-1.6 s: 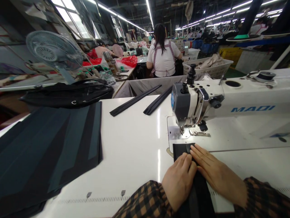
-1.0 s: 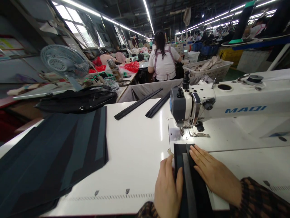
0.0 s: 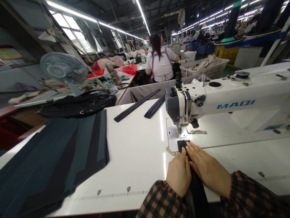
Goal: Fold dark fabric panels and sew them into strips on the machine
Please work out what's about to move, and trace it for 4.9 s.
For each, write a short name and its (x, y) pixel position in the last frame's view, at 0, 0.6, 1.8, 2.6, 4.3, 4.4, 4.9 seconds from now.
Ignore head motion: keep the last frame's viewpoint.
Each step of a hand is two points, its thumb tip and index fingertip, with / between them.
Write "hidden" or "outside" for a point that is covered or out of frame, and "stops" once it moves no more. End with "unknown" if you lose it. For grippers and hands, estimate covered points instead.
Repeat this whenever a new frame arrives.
dark fabric panel: (194, 182) (192, 170) (193, 170) (198, 198) (199, 181) (198, 177) (197, 173)
left hand: (187, 159)/(186, 149) (183, 154)/(181, 140) (183, 153)/(183, 141) outside (184, 160)/(182, 147) (183, 161)/(182, 147) (185, 162)/(184, 147)
right hand: (191, 163)/(185, 148) (187, 153)/(180, 140) (190, 155)/(182, 143) outside/(220, 210) (219, 187)/(214, 186) (208, 171)/(204, 160) (193, 160)/(184, 147)

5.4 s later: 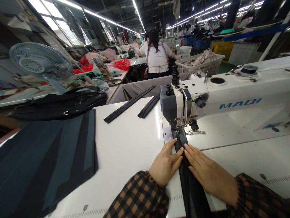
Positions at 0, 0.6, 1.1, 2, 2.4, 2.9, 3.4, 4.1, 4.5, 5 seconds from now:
dark fabric panel: (188, 176) (190, 176) (194, 175) (185, 170) (184, 168) (183, 159) (182, 146) (181, 140) stops
left hand: (181, 157)/(184, 148) (181, 154)/(183, 142) (184, 165)/(183, 145) (180, 156)/(182, 143) (180, 154)/(182, 142) (179, 152)/(181, 141) (179, 155)/(184, 143) (179, 162)/(183, 158) (181, 162)/(183, 157) (182, 153)/(184, 145)
right hand: (190, 168)/(183, 152) (188, 156)/(181, 143) (188, 156)/(181, 144) (184, 157)/(180, 143) (186, 156)/(179, 143) (186, 156)/(179, 142) (187, 156)/(180, 143) (192, 161)/(188, 159) (192, 162)/(188, 159) (190, 161)/(186, 161)

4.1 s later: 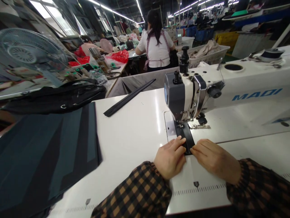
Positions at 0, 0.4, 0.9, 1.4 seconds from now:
dark fabric panel: (185, 134) (185, 133) (186, 133) (182, 129)
left hand: (183, 157)/(186, 153) (184, 156)/(187, 152) (186, 147)/(188, 139) (181, 143)/(183, 139)
right hand: (196, 155)/(192, 154) (197, 157)/(192, 154) (195, 156)/(190, 156) (188, 141)/(187, 142)

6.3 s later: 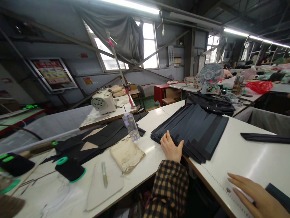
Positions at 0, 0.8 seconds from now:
dark fabric panel: (214, 134) (208, 129)
left hand: (181, 140)/(169, 132) (184, 141)/(177, 135)
right hand: (238, 198)/(230, 182) (209, 154)/(204, 147)

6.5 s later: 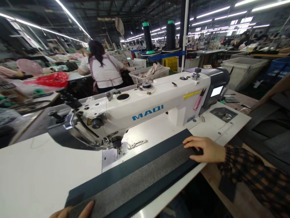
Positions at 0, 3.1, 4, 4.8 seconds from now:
dark fabric panel: (136, 176) outside (131, 213) (133, 209)
grey interfacing strip: (138, 180) outside (123, 181) (125, 181)
right hand: (194, 158)/(186, 149) outside (127, 179)/(132, 176) (128, 176)/(132, 175)

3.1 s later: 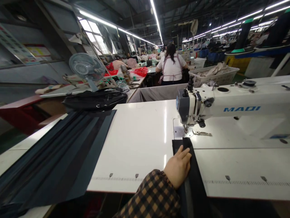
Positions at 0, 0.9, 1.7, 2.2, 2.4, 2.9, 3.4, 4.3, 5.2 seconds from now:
dark fabric panel: (192, 176) (196, 165) (198, 164) (197, 165) (199, 168) (201, 173) (198, 175) (200, 179) (196, 180)
grey interfacing strip: (188, 191) (189, 143) (191, 144) (193, 146) (193, 146) (191, 147) (193, 145) hidden hidden
left hand: (188, 162)/(193, 157) (194, 164)/(198, 159) (194, 163)/(195, 151) (196, 163)/(193, 149) (197, 164)/(197, 151) (195, 162)/(199, 152) (190, 161)/(193, 152) (187, 156)/(187, 156) (189, 158)/(190, 146)
right hand: (215, 207)/(204, 196) (192, 144)/(196, 144) (193, 143)/(197, 144) (194, 143)/(196, 144) (195, 143)/(195, 143) (199, 152)/(192, 145) (198, 163)/(193, 148) (198, 162)/(194, 147) (196, 168)/(191, 152)

